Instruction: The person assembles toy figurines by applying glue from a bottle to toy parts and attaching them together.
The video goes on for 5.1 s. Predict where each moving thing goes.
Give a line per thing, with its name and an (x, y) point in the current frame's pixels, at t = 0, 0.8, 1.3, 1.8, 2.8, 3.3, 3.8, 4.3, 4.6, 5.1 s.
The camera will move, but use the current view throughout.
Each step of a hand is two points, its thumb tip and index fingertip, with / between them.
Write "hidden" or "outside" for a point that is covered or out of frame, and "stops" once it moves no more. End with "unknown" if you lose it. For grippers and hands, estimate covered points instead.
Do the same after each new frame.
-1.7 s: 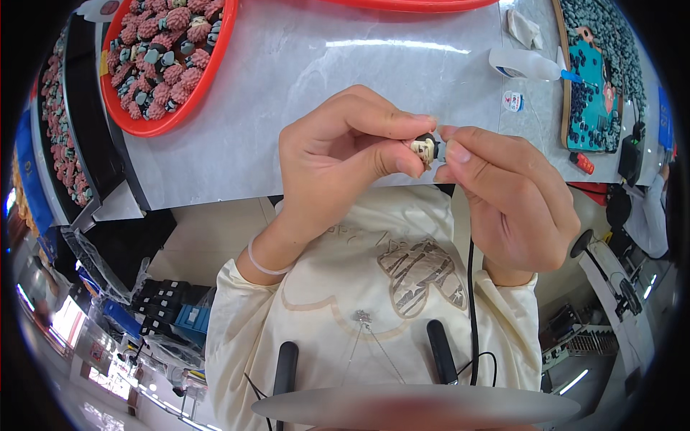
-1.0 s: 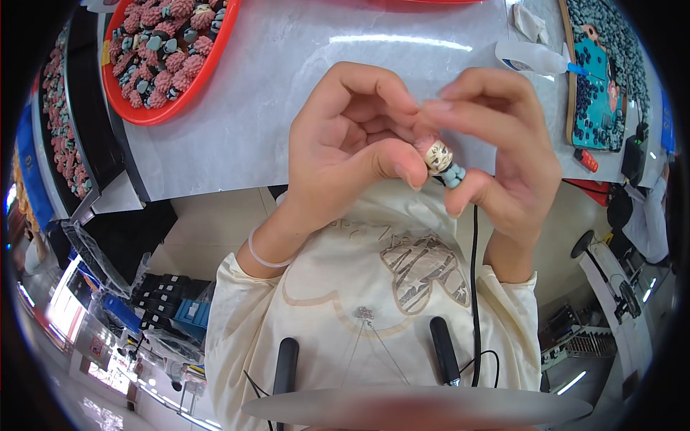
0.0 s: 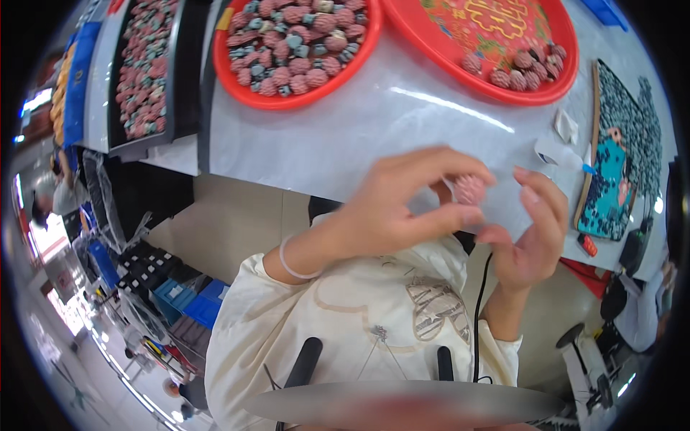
glue bottle with blue needle tip: (561, 155) (561, 155) (561, 155) (561, 155) (576, 194) (580, 215) (558, 247) (609, 218) (580, 157) (576, 156)
left hand: (464, 198)/(470, 166) (301, 27)/(283, 6) (307, 19)/outside (530, 69)/(540, 60) (476, 183)/(480, 162) (463, 206)/(474, 163) (469, 210)/(474, 171) (472, 206)/(474, 169) (456, 200)/(463, 170) (457, 194)/(459, 163)
right hand: (477, 226)/(518, 190) (522, 200)/(541, 182) (531, 202)/(539, 195) (546, 216)/(553, 212) (585, 200)/(587, 170) (593, 244)/(588, 185) (526, 288)/(576, 223) (607, 249)/(618, 209) (580, 166)/(598, 154) (628, 144)/(629, 137)

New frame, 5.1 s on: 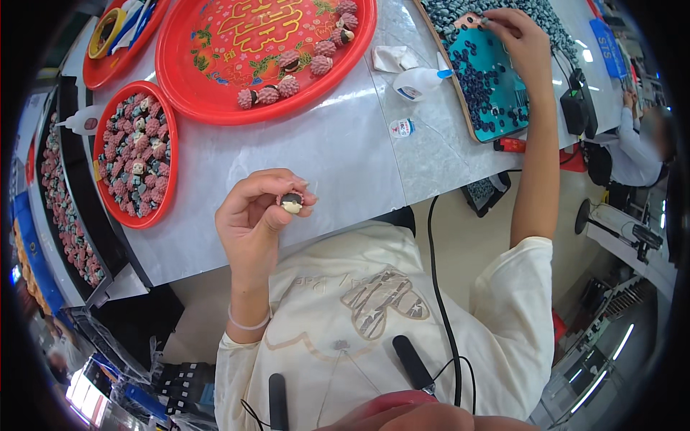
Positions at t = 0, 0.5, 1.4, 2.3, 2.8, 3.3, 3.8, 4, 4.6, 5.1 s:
pink-haired figurine head: (291, 201) (290, 206) (296, 213) (299, 195) (298, 202) (297, 210) (296, 218) (142, 180) hidden hidden
gray-blue figurine body: hidden (523, 58) (319, 209) (307, 193) (249, 225) (307, 233) (288, 232) (153, 192) hidden hidden
left hand: (281, 218)/(283, 186) (279, 221)/(286, 189) (295, 225)/(289, 192) (305, 207)/(289, 176) (255, 221)/(237, 195) (321, 237)/(309, 207) (306, 245)/(278, 204) (176, 185)/(145, 165) (133, 170)/(122, 160) (140, 190)/(132, 179)
right hand: (495, 23)/(492, 15) (533, 60)/(523, 42) (330, 211)/(327, 194) (320, 198)/(309, 194) (320, 213)/(312, 164) (319, 215)/(313, 168) (311, 222)/(306, 173) (335, 199)/(328, 171) (346, 191)/(337, 182) (349, 193)/(337, 185)

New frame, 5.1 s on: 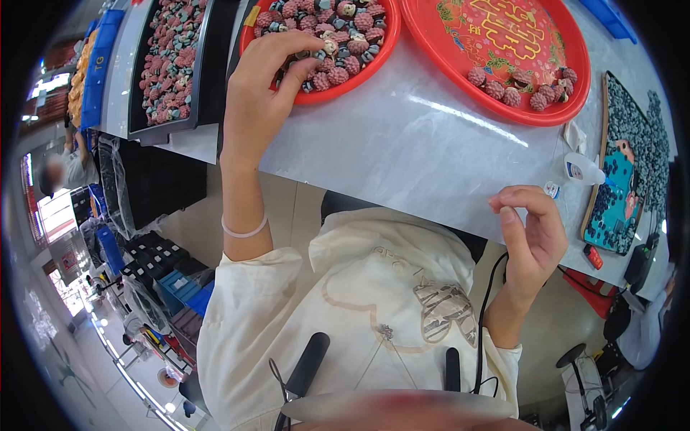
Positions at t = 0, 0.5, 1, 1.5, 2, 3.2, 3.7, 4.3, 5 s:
glue bottle with blue needle tip: (583, 170) (583, 170) (583, 170) (583, 170) (583, 170) (585, 229) (559, 249) (598, 203) (584, 175)
pink-haired figurine head: (522, 79) (522, 79) (522, 79) (522, 79) (520, 78) (483, 193) (481, 193) stops
left hand: (310, 62)/(313, 45) (305, 51)/(308, 26) (331, 53)/(313, 26) (350, 37)/(354, 17) (519, 79)/(534, 86) (485, 206)/(491, 175) (485, 205)/(490, 176) (487, 202)/(492, 174) (483, 196)/(490, 176)
right hand: (506, 211)/(508, 200) (498, 214)/(499, 206) (511, 224)/(515, 215) (517, 229)/(523, 223) (530, 241)/(536, 235) (594, 253)/(601, 203) (524, 279)/(572, 231) (599, 216)/(614, 202) (637, 190)/(639, 187)

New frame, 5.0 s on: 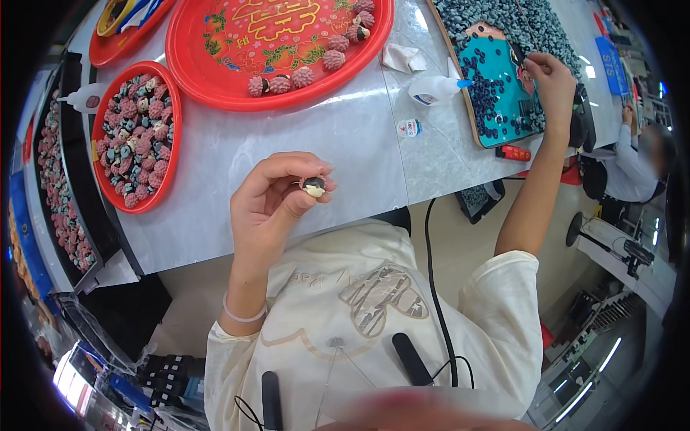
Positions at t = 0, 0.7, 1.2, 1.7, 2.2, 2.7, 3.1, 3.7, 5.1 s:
pink-haired figurine head: (314, 186) (316, 190) (320, 194) (326, 198) (325, 200) (334, 205) (348, 191) (320, 206) hidden
gray-blue figurine body: hidden (507, 126) (363, 191) (332, 196) (336, 198) (330, 225) (336, 210) hidden hidden
left hand: (310, 197)/(316, 168) (311, 201)/(315, 171) (310, 207)/(313, 175) (318, 207)/(314, 176) (313, 211)/(315, 180) (303, 199)/(307, 174) (328, 216)/(333, 196) (313, 221)/(299, 182) (131, 126)/(111, 117)
right hand: (531, 61)/(532, 56) (515, 137)/(513, 111) (373, 201)/(376, 172) (343, 192)/(342, 185) (343, 200)/(346, 186) (330, 261)/(319, 185) (328, 218)/(336, 173) (339, 236)/(344, 185) (407, 165)/(404, 153)

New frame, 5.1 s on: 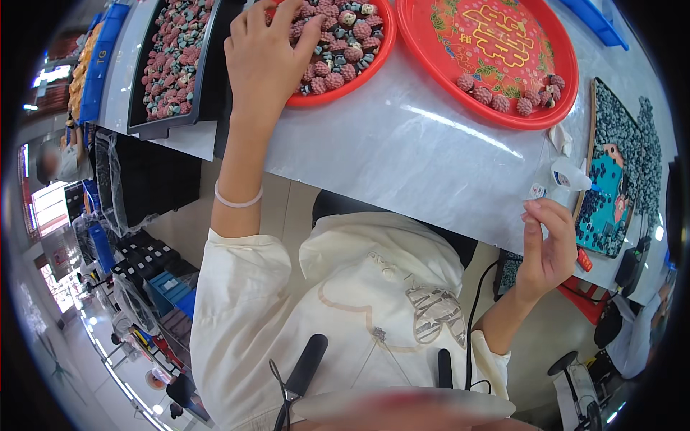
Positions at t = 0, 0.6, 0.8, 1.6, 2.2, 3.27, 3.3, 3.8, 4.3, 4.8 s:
glue bottle with blue needle tip: (569, 177) (569, 177) (569, 177) (569, 177) (569, 177) (581, 214) (579, 214) (564, 206) (541, 241) (588, 238)
left hand: (324, 24)/(307, 2) (338, 46)/(327, 31) (325, 42)/(310, 25) (529, 88)/(547, 94) (513, 75)/(516, 66) (462, 204)/(464, 170) (462, 202)/(464, 169) (467, 194)/(470, 163) (470, 199)/(470, 170) (470, 192)/(469, 166)
right hand: (529, 217)/(536, 207) (527, 219)/(532, 209) (527, 219)/(531, 209) (541, 229)/(548, 221) (580, 217)/(589, 207) (582, 243)/(596, 193) (583, 243)/(593, 191) (576, 224)/(570, 182) (510, 269)/(550, 222) (585, 263)/(604, 229)

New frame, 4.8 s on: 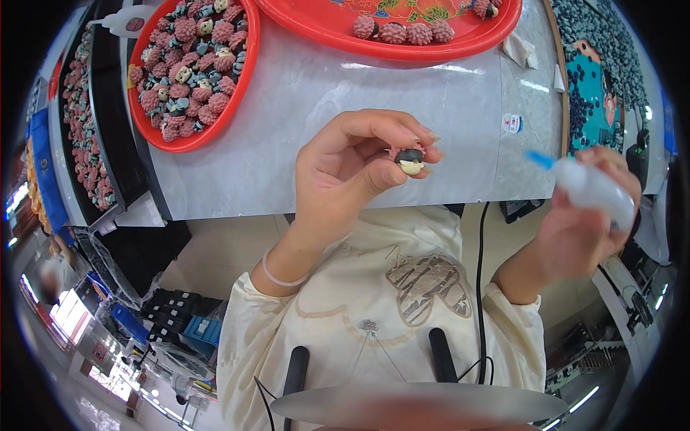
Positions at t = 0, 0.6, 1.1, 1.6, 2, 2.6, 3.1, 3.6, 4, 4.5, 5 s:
glue bottle with blue needle tip: (593, 190) (530, 94) stops
pink-haired figurine head: (409, 159) (402, 160) (396, 166) (417, 172) (418, 171) (421, 177) (409, 162) hidden hidden hidden hidden
gray-blue figurine body: hidden hidden hidden (577, 183) (450, 177) (438, 177) (429, 164) hidden hidden hidden hidden
left hand: (408, 178)/(402, 135) (392, 174)/(390, 139) (382, 181)/(388, 143) (403, 179)/(411, 140) (410, 186)/(413, 145) (417, 191)/(413, 152) (421, 188)/(414, 143) (199, 69)/(207, 50) (189, 38)/(181, 5) (175, 61)/(163, 49) (188, 53)/(190, 31)
right hand: (593, 220)/(610, 164) (563, 110)/(575, 83) (609, 71)/(612, 63) (575, 193)/(581, 160) (449, 187)/(464, 167) (451, 176)/(456, 171) (432, 189)/(433, 173) (451, 202)/(466, 162) (483, 169)/(490, 146) (492, 166)/(495, 150) (491, 173)/(491, 162)

